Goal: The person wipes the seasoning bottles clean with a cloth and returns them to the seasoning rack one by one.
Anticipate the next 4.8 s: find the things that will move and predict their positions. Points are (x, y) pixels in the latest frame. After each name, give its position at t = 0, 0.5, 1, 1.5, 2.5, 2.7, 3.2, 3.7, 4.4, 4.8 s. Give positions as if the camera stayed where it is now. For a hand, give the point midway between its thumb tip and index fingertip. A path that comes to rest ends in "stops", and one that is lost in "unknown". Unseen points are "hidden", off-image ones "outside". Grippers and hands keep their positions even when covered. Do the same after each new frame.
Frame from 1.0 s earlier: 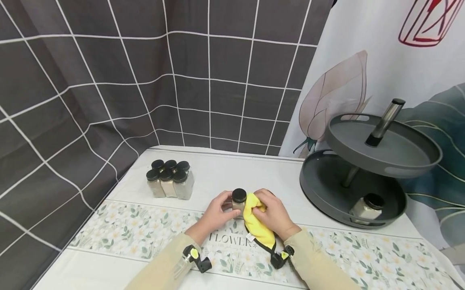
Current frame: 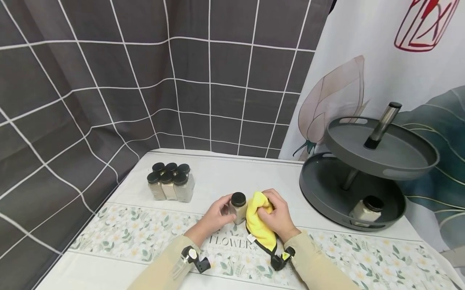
right hand: (262, 203) (258, 202) (252, 210) (254, 208) (255, 209) (256, 208) (257, 205) (257, 204) (254, 210) (254, 209)

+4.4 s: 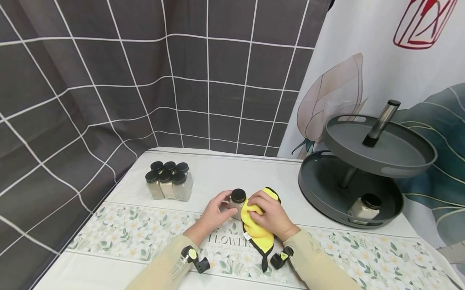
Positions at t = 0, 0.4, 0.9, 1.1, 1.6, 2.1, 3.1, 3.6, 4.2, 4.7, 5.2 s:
yellow cleaning cloth: (257, 223) (257, 222) (252, 217) (250, 207) (254, 215) (253, 215) (261, 209) stops
black-capped seasoning bottle: (238, 203) (238, 203) (229, 188) (224, 167) (233, 169) (233, 169) (222, 164) (236, 172) (259, 171) (318, 166) (321, 180)
left hand: (239, 201) (239, 202) (230, 183) (224, 165) (230, 164) (230, 164) (228, 166) (241, 173) (245, 175) (184, 165) (134, 186)
right hand: (253, 209) (252, 207) (260, 197) (264, 186) (263, 186) (264, 185) (244, 202) (256, 168) (267, 166) (320, 162) (326, 176)

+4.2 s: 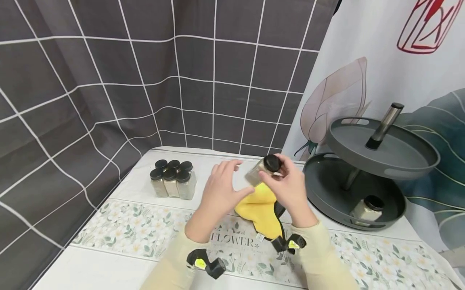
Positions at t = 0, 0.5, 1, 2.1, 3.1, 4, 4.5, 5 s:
yellow cleaning cloth: (260, 210) (260, 210) (260, 210) (260, 210) (260, 210) (261, 209) (269, 214) (266, 212)
black-capped seasoning bottle: (263, 170) (321, 167) (324, 181) (332, 192) hidden (354, 204) stops
black-capped seasoning bottle: (158, 183) (158, 183) (158, 183) (158, 182) (156, 183) (221, 211) (238, 206) (238, 206)
left hand: (249, 174) (188, 163) (139, 183) (156, 182) (158, 184) (226, 214) (241, 204) (241, 205)
right hand: (271, 165) (324, 163) (329, 177) (337, 187) (348, 188) (244, 207) (257, 199) (252, 191)

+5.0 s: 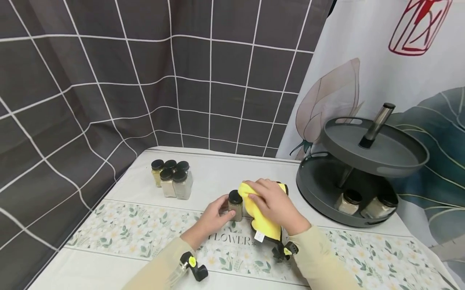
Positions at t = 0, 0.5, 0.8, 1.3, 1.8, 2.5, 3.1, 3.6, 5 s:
yellow cleaning cloth: (263, 211) (253, 213) (254, 218) (249, 218) (251, 222) (255, 220) (256, 229) (254, 226) (256, 225)
right hand: (249, 190) (238, 191) (243, 195) (239, 192) (240, 197) (250, 191) (249, 205) (249, 204) (256, 204)

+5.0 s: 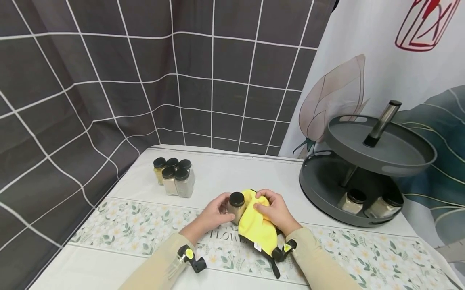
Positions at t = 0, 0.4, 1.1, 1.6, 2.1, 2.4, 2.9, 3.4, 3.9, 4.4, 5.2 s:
yellow cleaning cloth: (258, 224) (254, 224) (254, 225) (253, 227) (257, 226) (257, 226) (256, 226) (252, 226) (251, 226) (252, 227) (246, 225)
black-capped seasoning bottle: (236, 206) (237, 203) (237, 202) (237, 202) (236, 205) (237, 205) (237, 204) (236, 202) (233, 200) (229, 196) (227, 191)
left hand: (238, 207) (240, 205) (241, 204) (241, 204) (234, 198) (236, 203) (237, 202) (238, 202) (238, 200) (230, 193) (228, 190)
right hand: (258, 203) (253, 202) (252, 205) (252, 206) (255, 206) (256, 205) (255, 205) (250, 204) stops

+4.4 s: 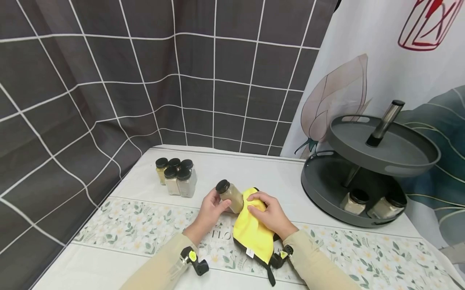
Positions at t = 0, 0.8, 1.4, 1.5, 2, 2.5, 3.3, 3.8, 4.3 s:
yellow cleaning cloth: (254, 227) (248, 225) (265, 209) (275, 203) (277, 212) stops
black-capped seasoning bottle: (230, 196) (229, 191) (226, 192) (226, 191) (226, 192) (232, 197) (239, 198) (310, 167) (322, 178)
left hand: (231, 193) (229, 190) (225, 188) (224, 187) (227, 191) (237, 199) (241, 201) (238, 200) (236, 199)
right hand: (251, 204) (251, 201) (276, 188) (285, 183) (260, 204) (246, 195) (252, 194) (316, 163) (331, 170)

